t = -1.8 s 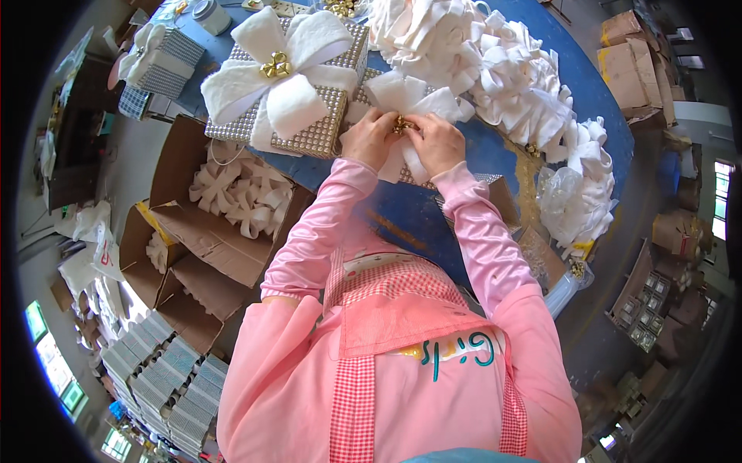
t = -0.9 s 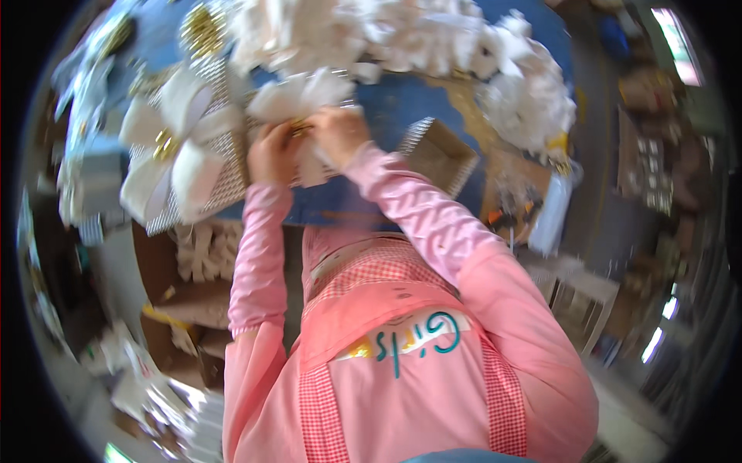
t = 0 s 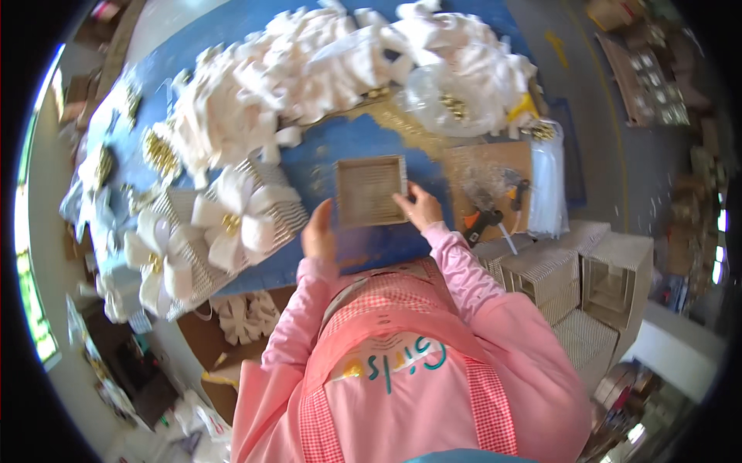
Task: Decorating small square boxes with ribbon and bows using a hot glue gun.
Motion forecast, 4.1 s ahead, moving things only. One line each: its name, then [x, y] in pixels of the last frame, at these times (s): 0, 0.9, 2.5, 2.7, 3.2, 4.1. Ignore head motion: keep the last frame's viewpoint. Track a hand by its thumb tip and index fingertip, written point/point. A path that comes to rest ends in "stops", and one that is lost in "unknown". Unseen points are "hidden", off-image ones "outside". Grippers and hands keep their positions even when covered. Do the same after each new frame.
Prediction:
white ribbon strip: hidden hidden [516, 276] [522, 257] [431, 261] [424, 281]
white ribbon strip: hidden hidden [543, 278] [537, 278] [568, 282] [571, 285]
left hand: [333, 222]/[333, 201] [351, 210]/[355, 197] [560, 264]/[570, 245] [527, 270]/[528, 265] [419, 259]/[419, 254] [426, 285]/[430, 281]
right hand: [401, 197]/[410, 182] [517, 90]/[521, 90] [564, 258]/[556, 258] [554, 270]/[545, 266] [605, 307]/[610, 302] [504, 209]/[506, 208]

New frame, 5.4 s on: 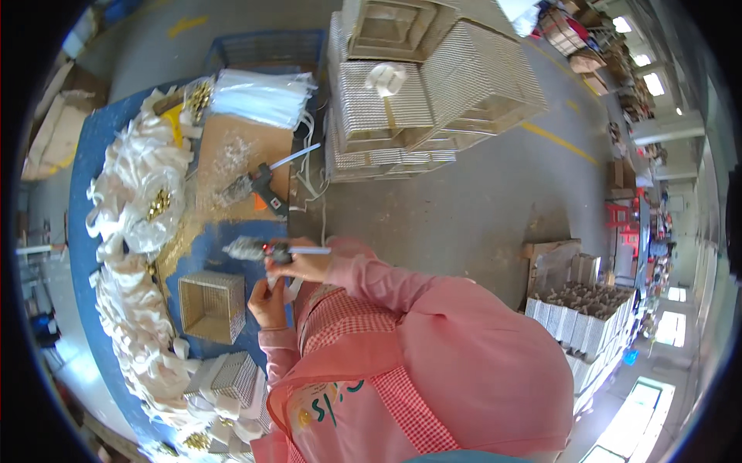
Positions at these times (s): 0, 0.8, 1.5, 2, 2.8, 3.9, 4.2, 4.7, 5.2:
white ribbon strip: [284, 287] [273, 313] [288, 301] [281, 305] [278, 310] [275, 309] [278, 315] [270, 309] [265, 313]
dark hot glue gun with orange trigger: [267, 250] [229, 297] [234, 314] [211, 311] [213, 306] [204, 313] [201, 319] [210, 323] [207, 335]
left hand: [284, 281]/[280, 290] [263, 304]/[262, 301] [280, 307]/[277, 303] [267, 317]/[262, 313] [264, 322]/[257, 319] [261, 321]/[253, 317] [264, 327]/[260, 324] [260, 320]/[258, 320] [246, 325]/[243, 330]
right hand: [276, 272]/[276, 255] [255, 306]/[246, 295] [264, 306]/[260, 297] [238, 293]/[253, 287] [241, 292]/[254, 282] [231, 300]/[243, 286] [234, 310]/[238, 302] [241, 313]/[235, 305] [229, 313]/[223, 307]

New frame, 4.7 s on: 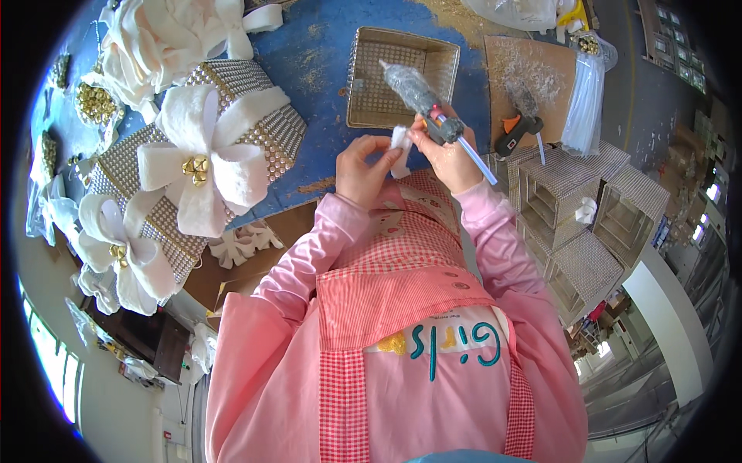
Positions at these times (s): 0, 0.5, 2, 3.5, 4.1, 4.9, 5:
small square studded box: [402, 80] [401, 79] [388, 60] [408, 85] stops
white ribbon strip: [400, 148] [395, 144] [412, 82] [405, 8] [413, 3] [437, 121] [426, 116]
dark hot glue gun with orange trigger: [429, 108] [397, 97] [558, 134] [496, 39] [452, 31] [484, 49] [475, 54]
left hand: [402, 153]/[396, 146] [393, 137]/[383, 133] [424, 114]/[421, 105] outside outside [443, 150]/[439, 146] [438, 169]/[433, 166]
right hand: [418, 133]/[427, 121] [410, 110]/[418, 100] [542, 142]/[548, 139] [500, 68]/[514, 49] [460, 50]/[472, 39] [469, 67]/[473, 60] [455, 75]/[463, 62]

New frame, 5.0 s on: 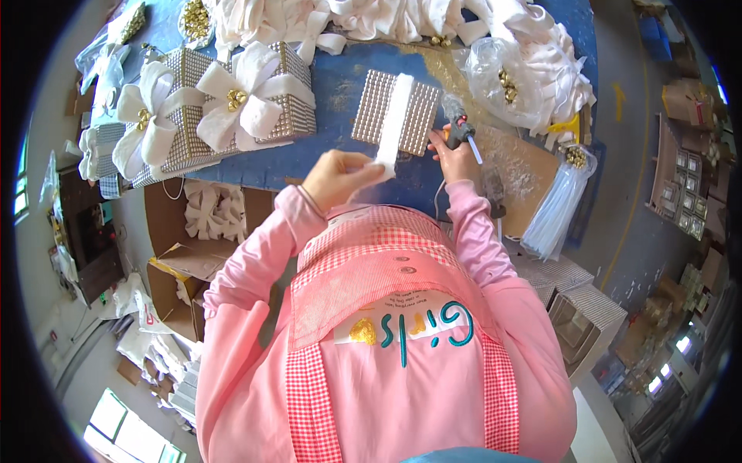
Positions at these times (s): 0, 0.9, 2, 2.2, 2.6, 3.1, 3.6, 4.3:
white ribbon strip: [392, 127] [396, 124] [395, 123] [399, 125] [388, 116] [387, 118] [385, 116] [387, 112]
dark hot glue gun with orange trigger: [459, 124] [457, 128] [457, 143] [472, 119] [485, 105] [487, 136] [479, 144] [477, 151]
left hand: [387, 171]/[386, 176] [377, 167]/[375, 163] [356, 137]/[362, 115] [364, 111]/[366, 97] [344, 120]/[341, 118] [383, 154]/[382, 153] [379, 144]/[375, 141] [387, 134]/[383, 137]
right hand: [437, 133]/[449, 128] [436, 136]/[449, 134] [442, 145]/[448, 144] [454, 121]/[458, 121] [467, 105]/[469, 106] [473, 138]/[474, 137] [466, 148]/[466, 148] [464, 158]/[465, 155]

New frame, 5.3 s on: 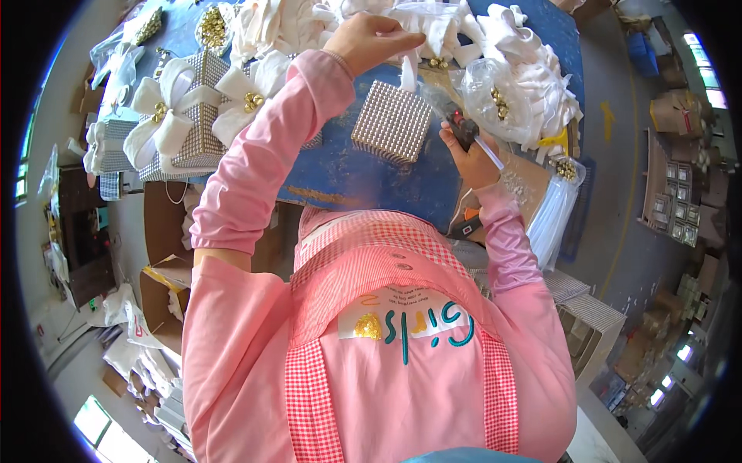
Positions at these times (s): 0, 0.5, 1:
white ribbon strip: [409, 69] [400, 62] [402, 49]
dark hot glue gun with orange trigger: [454, 119] [472, 123] [490, 110]
left hand: [425, 38]/[403, 40] [415, 29]/[416, 49] [404, 34]/[408, 7]
right hand: [449, 133]/[458, 126] [460, 138]/[462, 131] [479, 134]/[477, 126]

